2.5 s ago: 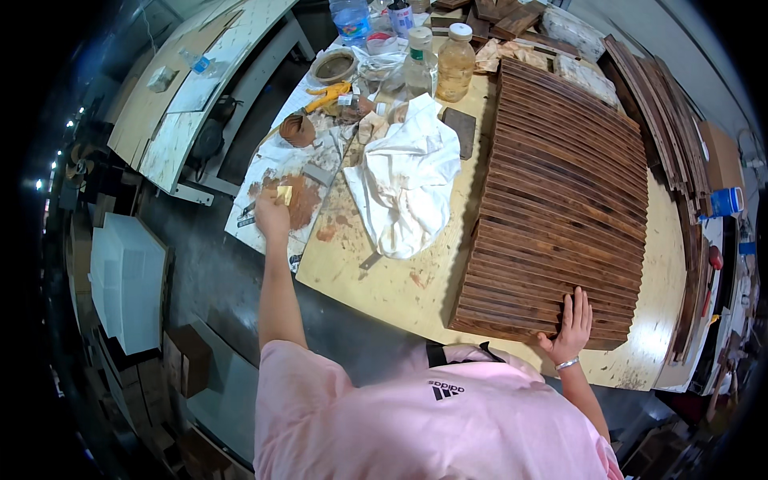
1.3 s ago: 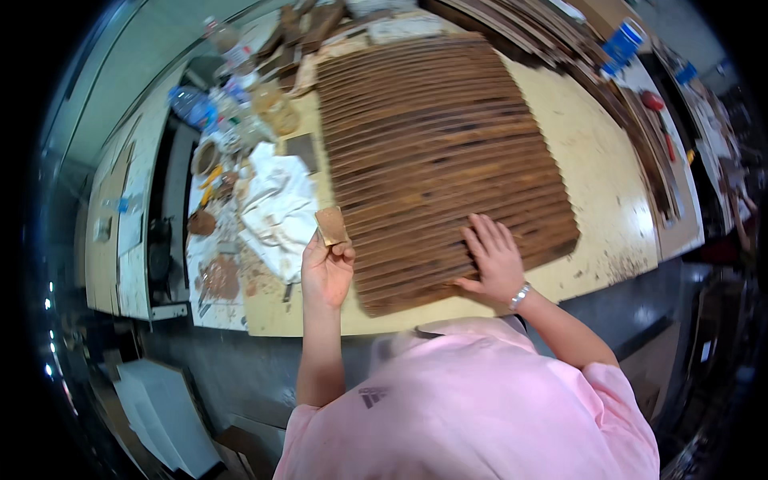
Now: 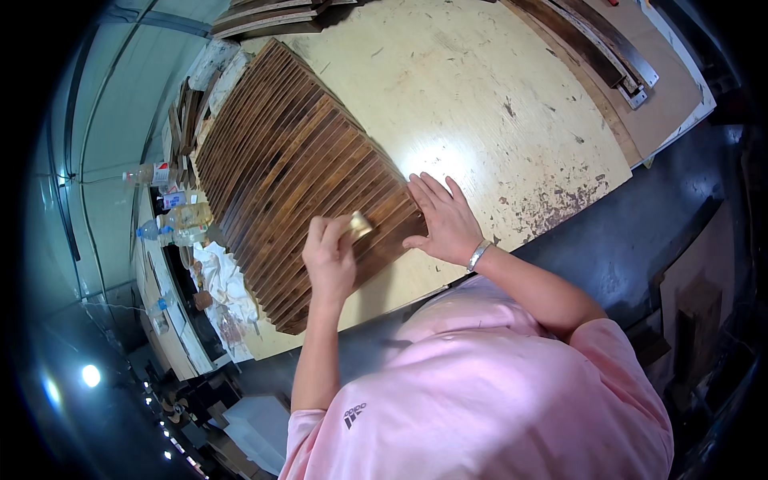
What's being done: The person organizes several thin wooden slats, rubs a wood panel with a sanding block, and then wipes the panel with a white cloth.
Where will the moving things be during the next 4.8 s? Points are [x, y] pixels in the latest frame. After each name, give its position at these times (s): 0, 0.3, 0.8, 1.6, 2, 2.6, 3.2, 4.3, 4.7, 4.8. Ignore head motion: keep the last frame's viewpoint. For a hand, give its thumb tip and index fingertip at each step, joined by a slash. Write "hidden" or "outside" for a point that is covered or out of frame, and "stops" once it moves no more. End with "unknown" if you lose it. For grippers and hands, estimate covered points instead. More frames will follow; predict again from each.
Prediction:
small yellow sanding block: [359, 224] [378, 221] [392, 219] [333, 285] [288, 319] [290, 312] [295, 288] [384, 175] [354, 163] [370, 151]
left hand: [352, 232]/[353, 215] [368, 227]/[370, 213] [389, 226]/[386, 215] [333, 290]/[325, 289] [288, 323]/[283, 325] [293, 309]/[287, 313] [301, 285]/[296, 290] [381, 177]/[369, 181] [363, 162]/[353, 166] [375, 155]/[362, 160]

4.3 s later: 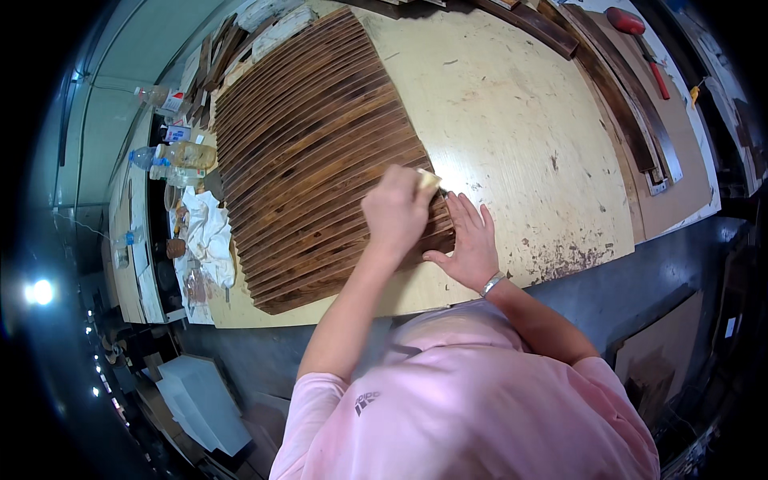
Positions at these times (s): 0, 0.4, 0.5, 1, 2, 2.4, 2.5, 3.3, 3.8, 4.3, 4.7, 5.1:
small yellow sanding block: [427, 182] [402, 160] [422, 155] [412, 155] [419, 168] [283, 240] [259, 255] [229, 278] [367, 216] [263, 251] [241, 275] [261, 278]
left hand: [424, 183]/[411, 183] [411, 162]/[399, 162] [425, 160]/[410, 160] [407, 158]/[396, 161] [416, 172]/[403, 172] [281, 241]/[275, 242] [263, 252]/[257, 253] [233, 276]/[228, 271] [347, 216]/[347, 210] [260, 260]/[256, 252] [237, 275]/[233, 274] [259, 278]/[258, 280]
right hand: [428, 254]/[451, 198] [426, 255]/[451, 197] [426, 255]/[452, 196] [428, 254]/[453, 196] [432, 254]/[457, 195] [433, 254]/[459, 195] [434, 254]/[459, 194] [444, 251]/[457, 186] [449, 253]/[464, 189] [449, 250]/[458, 190] [442, 254]/[463, 192] [443, 253]/[461, 192]

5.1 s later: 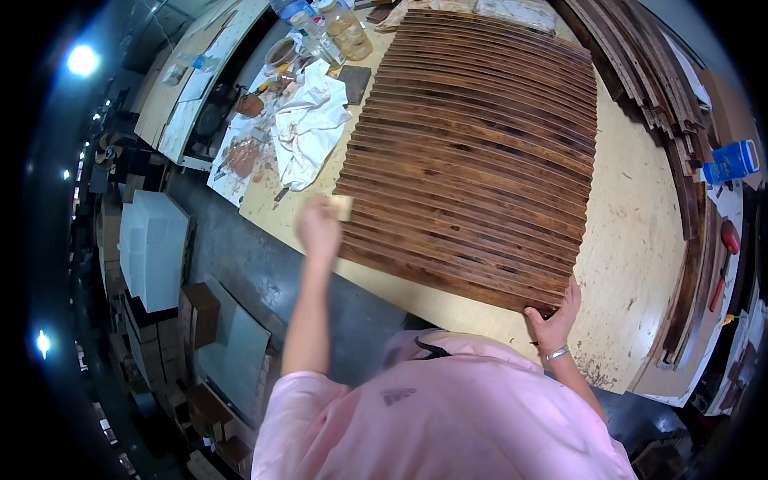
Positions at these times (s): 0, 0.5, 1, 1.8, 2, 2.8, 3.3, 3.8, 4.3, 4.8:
small yellow sanding block: [341, 208] [317, 217] [328, 228] [576, 223] [480, 183] [570, 192] [560, 178] [528, 166] [567, 204] [413, 169]
left hand: [339, 207]/[335, 207] [317, 220]/[314, 220] [327, 231]/[319, 225] [563, 215]/[571, 213] [479, 180]/[491, 175] [558, 187]/[567, 180] [560, 177]/[561, 170] [531, 167]/[527, 158] [568, 204]/[560, 198] [409, 168]/[403, 165]
right hand: [522, 309]/[565, 274] [521, 307]/[565, 272] [520, 308]/[567, 273] [514, 305]/[567, 259] stops

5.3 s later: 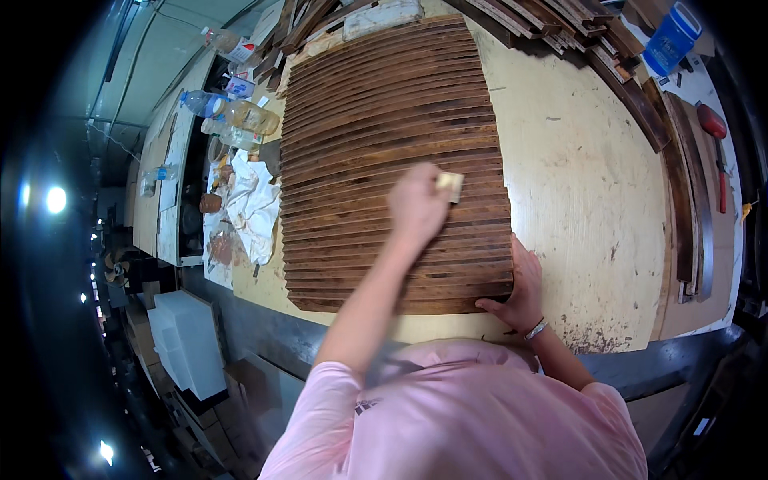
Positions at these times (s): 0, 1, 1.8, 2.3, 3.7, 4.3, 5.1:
small yellow sanding block: [449, 186] [274, 205] [261, 221] [264, 225] [364, 223] [309, 240] [340, 234]
left hand: [434, 186]/[429, 180] [271, 207]/[268, 207] [259, 220]/[257, 218] [266, 224]/[262, 221] [368, 221]/[356, 219] [304, 240]/[300, 238] [336, 236]/[328, 236]

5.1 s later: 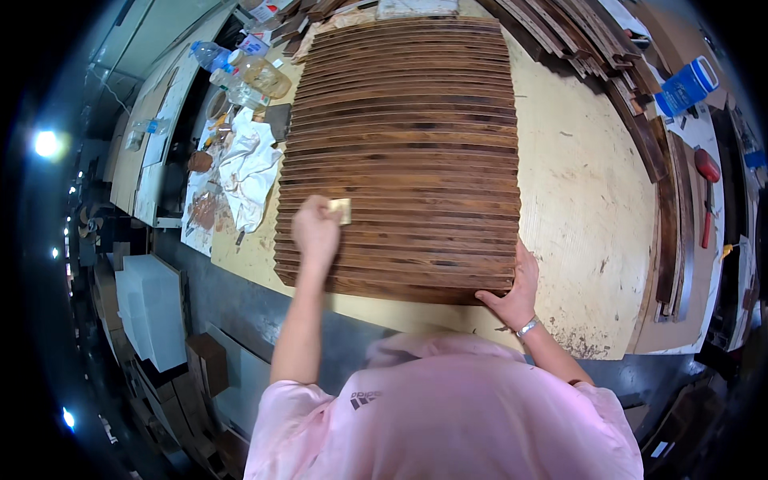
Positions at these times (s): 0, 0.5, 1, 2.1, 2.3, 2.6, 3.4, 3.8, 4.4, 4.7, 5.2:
small yellow sanding block: [340, 210] [519, 223] [488, 194] [500, 141] [436, 145] [459, 130] [436, 139] [521, 154] [384, 102] [524, 127] [273, 131]
left hand: [335, 212]/[326, 211] [516, 225]/[515, 218] [485, 200]/[492, 195] [491, 141]/[496, 130] [423, 144]/[436, 133] [443, 129]/[458, 121] [436, 132]/[445, 129] [508, 147]/[520, 143] [376, 101]/[385, 93] [521, 115]/[528, 112] [277, 127]/[278, 119]
right hand: [476, 294]/[514, 237] [471, 295]/[508, 240] [467, 294]/[512, 237] [470, 292]/[510, 239] [505, 265]/[524, 230] [518, 175]/[522, 148] stops

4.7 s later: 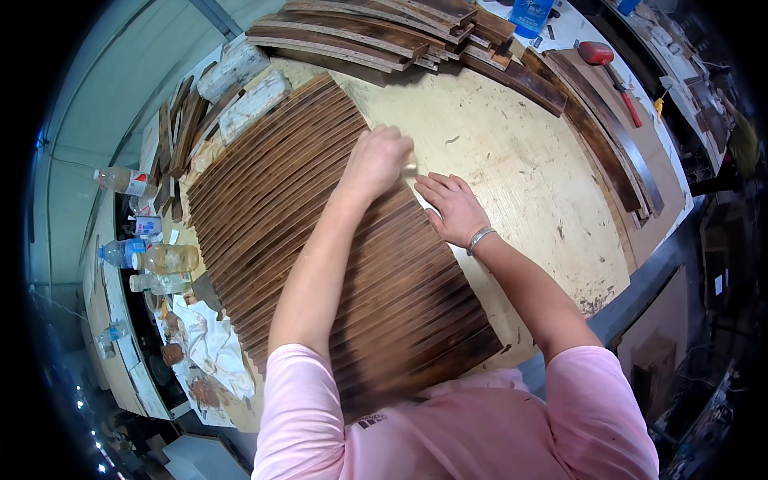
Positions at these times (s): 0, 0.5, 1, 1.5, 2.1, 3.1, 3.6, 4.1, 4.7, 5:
small yellow sanding block: [409, 166] [209, 305] [403, 174] [202, 328] [338, 228] [261, 227] [339, 157] [386, 156] [247, 220] [382, 132]
left hand: [401, 156]/[404, 148] [211, 299]/[207, 292] [395, 174]/[383, 173] [206, 324]/[204, 329] [334, 231]/[320, 232] [267, 215]/[264, 229] [351, 150]/[342, 155] [376, 157]/[376, 151] [248, 223]/[242, 218] [375, 135]/[368, 129]
right hand: [431, 210]/[418, 184] [430, 209]/[420, 183] [434, 209]/[421, 183] [439, 200]/[421, 181] [443, 198]/[424, 178] [440, 209]/[423, 183] stops

